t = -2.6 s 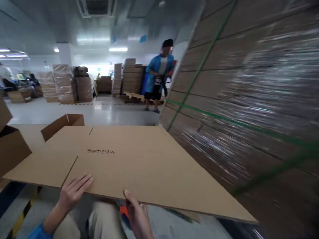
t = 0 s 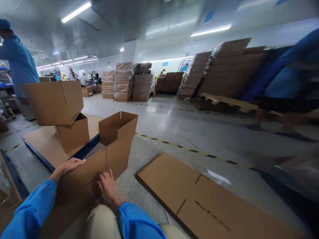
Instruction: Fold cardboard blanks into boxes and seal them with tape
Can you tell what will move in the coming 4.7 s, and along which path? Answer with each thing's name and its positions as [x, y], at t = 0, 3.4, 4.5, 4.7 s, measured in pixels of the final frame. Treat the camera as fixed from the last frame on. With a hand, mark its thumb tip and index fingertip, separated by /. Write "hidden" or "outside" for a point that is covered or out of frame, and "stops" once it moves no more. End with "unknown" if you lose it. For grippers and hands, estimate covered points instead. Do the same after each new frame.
brown cardboard box: [90, 183] [106, 180] [93, 176] [92, 178]
left hand: [89, 161]/[86, 169] [75, 190]/[78, 180] unknown
right hand: [98, 180]/[95, 176] [148, 177]/[143, 168] [112, 177]/[111, 176] [100, 200]/[105, 202]

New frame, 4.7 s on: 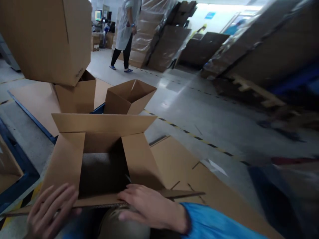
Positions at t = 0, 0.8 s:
brown cardboard box: [102, 169] [102, 159]
right hand: [120, 214]/[120, 203] [118, 120]/[118, 112]

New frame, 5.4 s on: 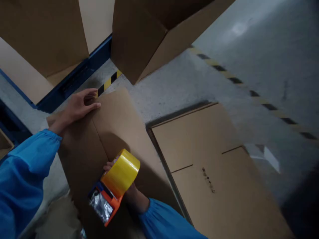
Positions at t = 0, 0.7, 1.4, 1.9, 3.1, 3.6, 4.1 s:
brown cardboard box: [107, 153] [100, 160] [85, 143] [81, 138] [107, 151] [102, 143] [101, 141]
orange and blue tape dispenser: [113, 188] [95, 130] [87, 120] [91, 135] [93, 147] [93, 143] [105, 173]
left hand: [102, 107]/[97, 91] [87, 101]/[89, 101] [82, 94]/[87, 104] [69, 68]/[71, 80] [88, 102]/[88, 108] [94, 94]/[95, 97] [101, 99]/[98, 92]
right hand: [105, 180]/[101, 174] [77, 144]/[92, 149] [67, 129]/[82, 140] [72, 145]/[85, 156] [77, 149]/[90, 163] [75, 144]/[87, 159] [93, 177]/[101, 188]

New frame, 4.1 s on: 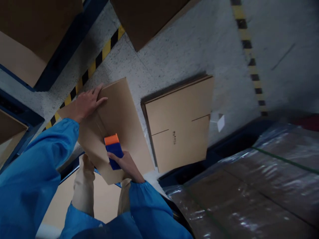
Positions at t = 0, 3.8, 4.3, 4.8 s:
brown cardboard box: [109, 129] [119, 123] [111, 127] [111, 127]
orange and blue tape dispenser: [114, 151] [149, 178] [131, 196] [110, 183]
left hand: [108, 98]/[102, 84] [136, 136]/[138, 125] [141, 190]/[137, 188] [111, 170]/[104, 177]
right hand: [108, 155]/[112, 159] [141, 173]/[142, 175] [128, 212]/[129, 207] [102, 198]/[110, 198]

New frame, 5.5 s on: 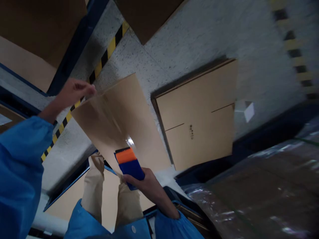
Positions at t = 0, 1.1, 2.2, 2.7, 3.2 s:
brown cardboard box: [121, 125] [123, 125] [128, 122] [131, 119] [153, 129]
orange and blue tape dispenser: [130, 167] [140, 166] [139, 156] [149, 171] [168, 200]
left hand: [95, 89]/[95, 93] [103, 90]/[97, 91] [144, 129]/[147, 118] [142, 126]/[145, 116] [150, 125]/[144, 110]
right hand: [122, 175]/[129, 181] [134, 171]/[138, 179] [133, 155]/[136, 157] [145, 175]/[147, 174] [165, 204]/[165, 200]

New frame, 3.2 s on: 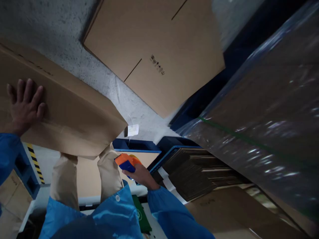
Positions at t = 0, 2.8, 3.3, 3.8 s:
brown cardboard box: [55, 106] [31, 113] stops
orange and blue tape dispenser: [128, 164] hidden [94, 209] [74, 182]

